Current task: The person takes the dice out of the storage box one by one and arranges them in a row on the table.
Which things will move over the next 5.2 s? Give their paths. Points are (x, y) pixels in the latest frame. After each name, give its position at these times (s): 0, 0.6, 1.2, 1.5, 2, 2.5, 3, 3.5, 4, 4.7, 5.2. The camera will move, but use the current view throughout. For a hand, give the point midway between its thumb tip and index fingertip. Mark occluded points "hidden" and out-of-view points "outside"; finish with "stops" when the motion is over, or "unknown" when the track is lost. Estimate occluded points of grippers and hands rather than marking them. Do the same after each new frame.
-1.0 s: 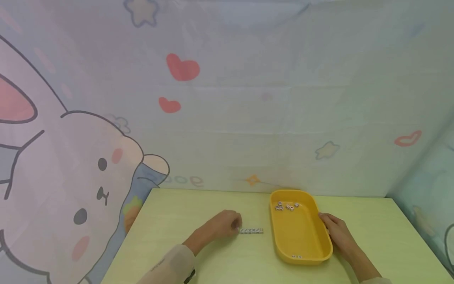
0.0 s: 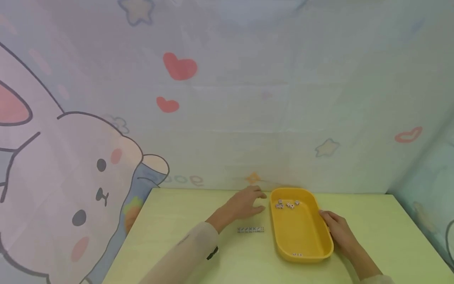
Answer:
small white die: (277, 207) hidden hidden hidden hidden hidden (279, 201) (237, 213) (235, 230) stops
left hand: (261, 200) (274, 199) (273, 200) (274, 200) (273, 201) (273, 200) (273, 194) (237, 209) (233, 224) (247, 213) (276, 201)

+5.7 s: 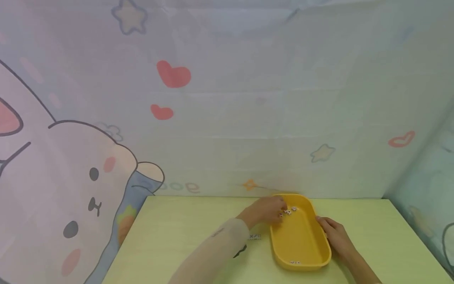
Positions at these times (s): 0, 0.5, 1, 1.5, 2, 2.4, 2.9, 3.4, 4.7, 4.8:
small white die: hidden hidden hidden (263, 206) (232, 223) (228, 236) (228, 238) hidden hidden hidden
left hand: (278, 210) (276, 211) (275, 211) (261, 202) (232, 219) (226, 230) (228, 232) (242, 222) (276, 204) (275, 206)

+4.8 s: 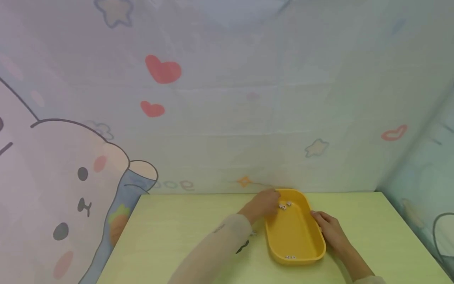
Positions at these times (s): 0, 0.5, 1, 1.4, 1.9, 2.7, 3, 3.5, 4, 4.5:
small white die: hidden hidden (274, 207) (234, 217) (220, 231) stops
left hand: (270, 202) (272, 205) (269, 204) (234, 213) (218, 225) (230, 221) (257, 205) (277, 197) (275, 203) (278, 200)

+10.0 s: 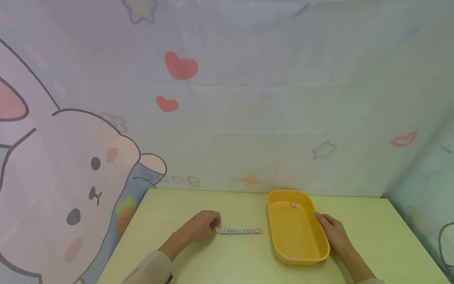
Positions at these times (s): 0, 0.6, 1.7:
left hand: (216, 224) (219, 226) (287, 201)

